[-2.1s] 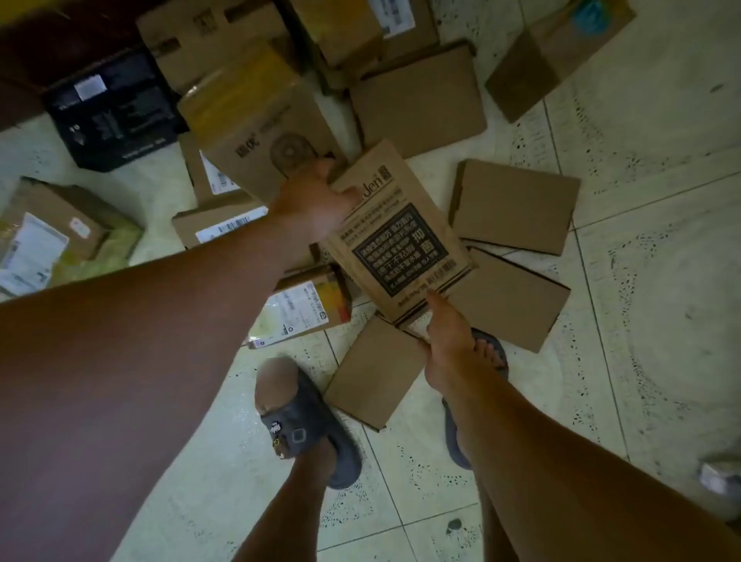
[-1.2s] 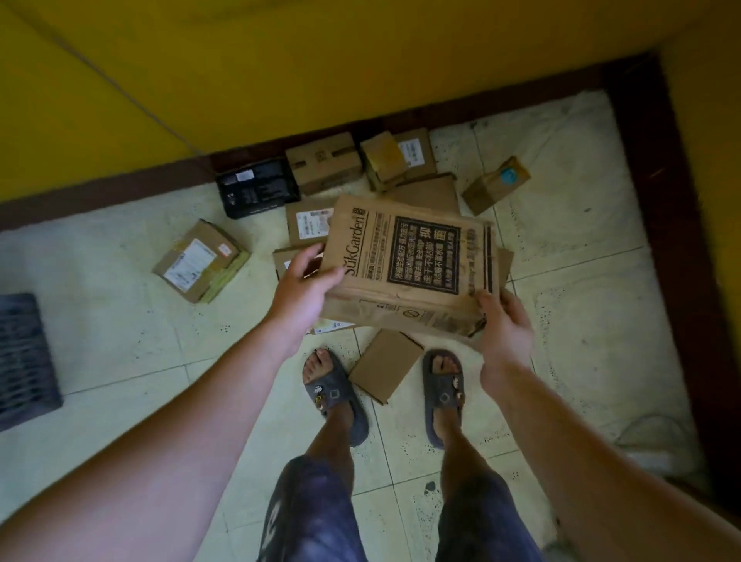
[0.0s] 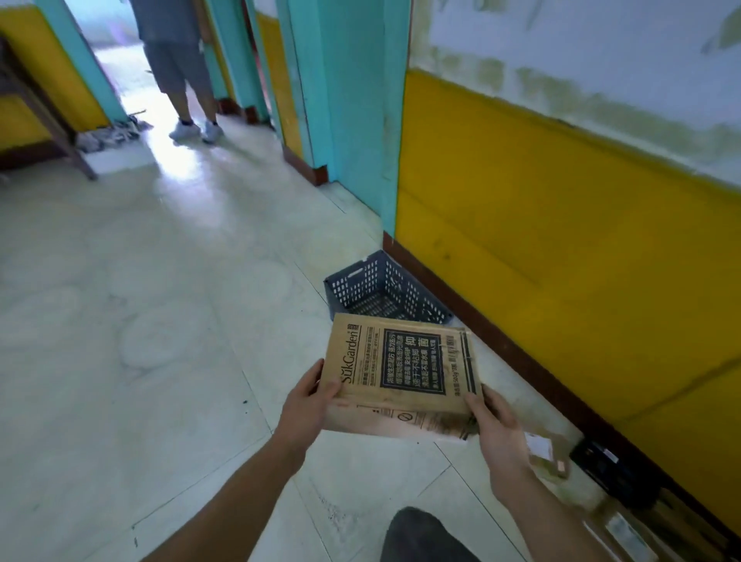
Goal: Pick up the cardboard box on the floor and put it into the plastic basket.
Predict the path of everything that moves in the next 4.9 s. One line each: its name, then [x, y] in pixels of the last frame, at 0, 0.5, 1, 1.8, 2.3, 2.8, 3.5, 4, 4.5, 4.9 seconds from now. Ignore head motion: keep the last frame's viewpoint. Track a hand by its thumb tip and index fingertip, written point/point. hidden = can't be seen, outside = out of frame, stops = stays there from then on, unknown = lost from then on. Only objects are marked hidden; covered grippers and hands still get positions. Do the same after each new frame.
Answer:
SukGarden printed cardboard box: [399, 373] [344, 244] [361, 227] [379, 300] stops
left hand: [337, 380]/[347, 360] [300, 238]/[309, 228] [333, 212]/[338, 213] [356, 289]/[357, 292] [363, 293]/[366, 295] [377, 285]/[378, 288] [406, 241]/[408, 247] [482, 323]/[479, 334] [568, 384]/[570, 393] [621, 415]/[621, 422]
right hand: [474, 391]/[469, 378] [388, 254]/[388, 249] [374, 241]/[383, 246] [376, 318]/[382, 317] [383, 317]/[389, 320] [388, 295]/[388, 296] [406, 265]/[409, 271] [494, 383]/[495, 382] [617, 455]/[612, 451] [657, 485]/[650, 482]

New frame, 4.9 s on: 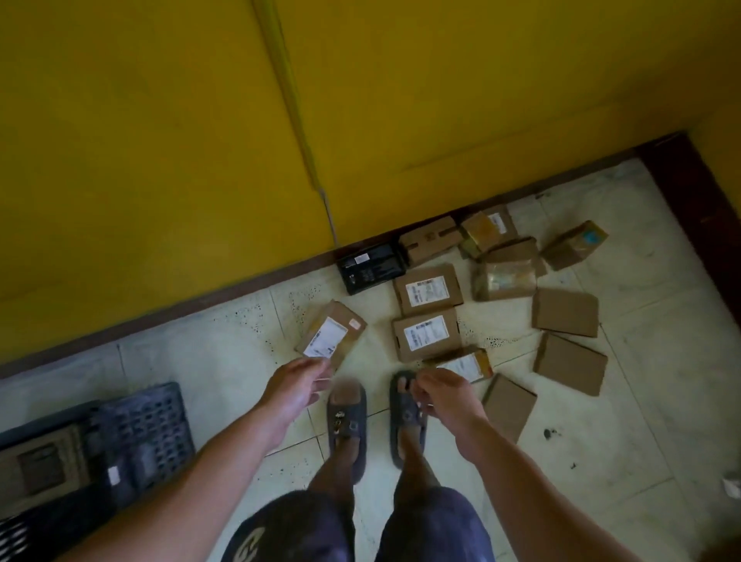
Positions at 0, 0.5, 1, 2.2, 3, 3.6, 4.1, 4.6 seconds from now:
black box with barcode: [372, 267] [372, 267] [373, 271] outside outside outside outside outside
left hand: [325, 359]/[334, 359] [354, 303]/[348, 298] [356, 285]/[355, 290] outside unknown
right hand: [417, 380]/[412, 384] [398, 297]/[402, 291] [398, 282]/[398, 280] outside outside outside outside outside/[17, 550]

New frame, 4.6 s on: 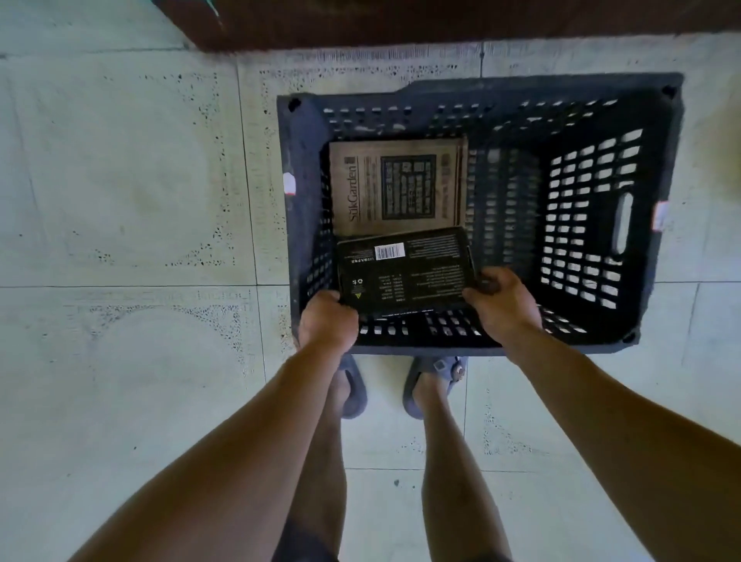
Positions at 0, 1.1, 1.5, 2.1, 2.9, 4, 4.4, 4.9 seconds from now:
left hand: [343, 314]/[358, 313] [374, 282]/[378, 278] [558, 282]/[559, 269] unknown
right hand: [464, 285]/[470, 273] [439, 283]/[430, 277] [616, 336]/[569, 320] unknown

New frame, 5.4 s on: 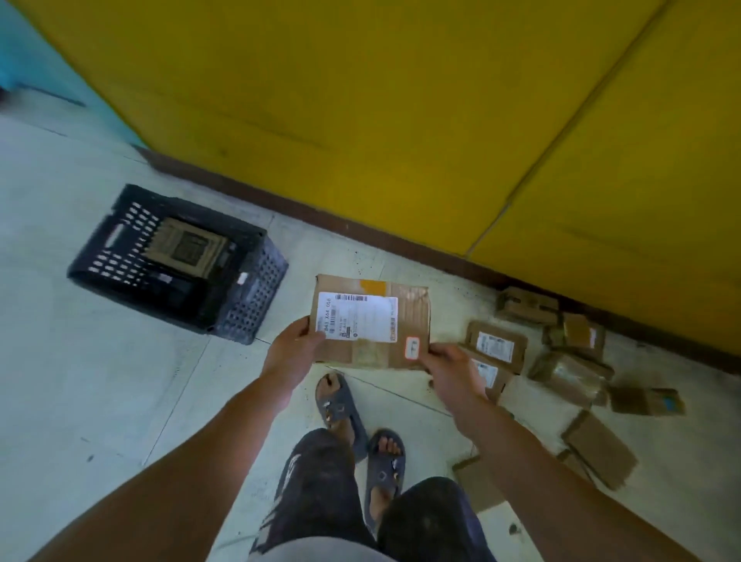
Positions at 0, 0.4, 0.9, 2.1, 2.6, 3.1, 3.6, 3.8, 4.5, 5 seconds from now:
cardboard box with white label, yellow tape and red sticker: [370, 322] [180, 350] outside [127, 219] [216, 264] [236, 266] stops
left hand: [325, 329]/[334, 317] [100, 389]/[97, 359] outside [90, 229]/[105, 228] [194, 275]/[199, 274] [215, 280]/[219, 281] [194, 267]/[203, 268] [174, 240]/[184, 242] [112, 239]/[138, 249] [335, 508]/[350, 519]
right hand: [417, 341]/[416, 353] [229, 369]/[249, 372] outside/[49, 277] [126, 249]/[129, 251] [214, 286]/[219, 286] [238, 291]/[236, 296] [206, 280]/[204, 273] [196, 257]/[195, 251] [131, 316]/[132, 308] outside

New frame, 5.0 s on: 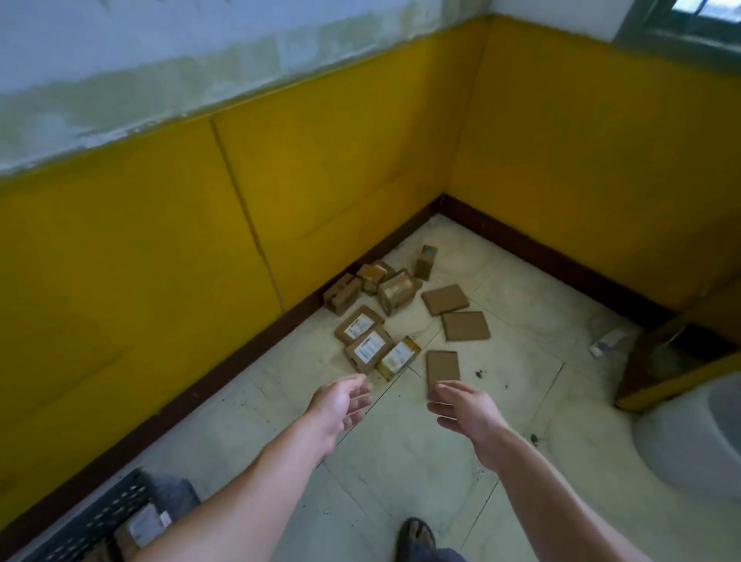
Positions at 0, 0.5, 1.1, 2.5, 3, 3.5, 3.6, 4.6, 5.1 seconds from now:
cardboard box wrapped in clear tape with white label: [398, 291] [398, 291] [398, 291] [407, 289] [395, 262] [412, 274] [413, 287] outside outside
left hand: [359, 380]/[370, 378] [419, 298]/[427, 302] [404, 258]/[408, 259] [398, 271]/[392, 295] [383, 253]/[379, 266] [418, 275]/[401, 284] [421, 286]/[403, 296] outside outside
right hand: [437, 387]/[429, 387] [476, 291]/[470, 292] [452, 261]/[447, 264] [423, 279]/[423, 282] [424, 240]/[419, 253] [433, 247]/[423, 244] [432, 259]/[419, 256] outside outside

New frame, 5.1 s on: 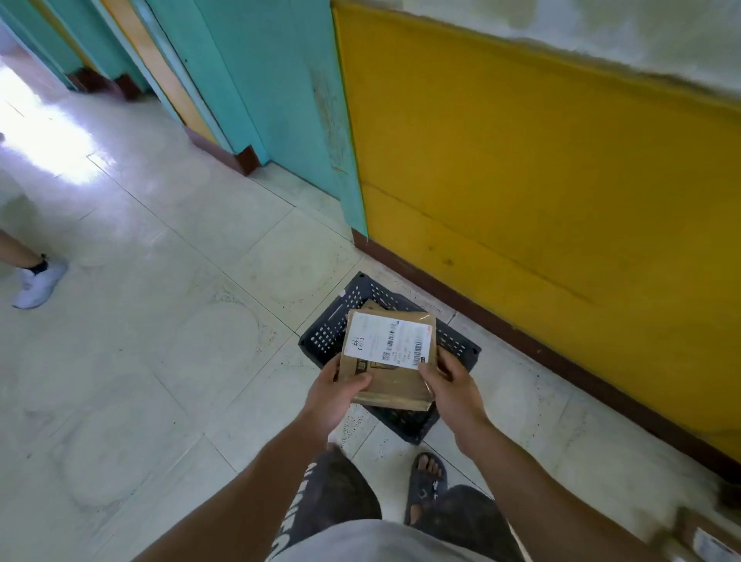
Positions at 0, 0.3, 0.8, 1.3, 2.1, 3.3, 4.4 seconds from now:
cardboard box wrapped in clear tape with white label: [388, 358] [388, 328] [388, 357] [397, 388] [402, 399] [409, 397] hidden
left hand: [371, 379]/[369, 362] [370, 343]/[370, 330] [376, 363]/[376, 354] [399, 378]/[391, 383] [401, 385]/[393, 386] [495, 380]/[498, 388] outside
right hand: [421, 358]/[426, 340] [413, 340]/[427, 334] [406, 372]/[410, 370] [418, 384]/[416, 398] [416, 406]/[423, 406] [531, 478]/[541, 469] outside

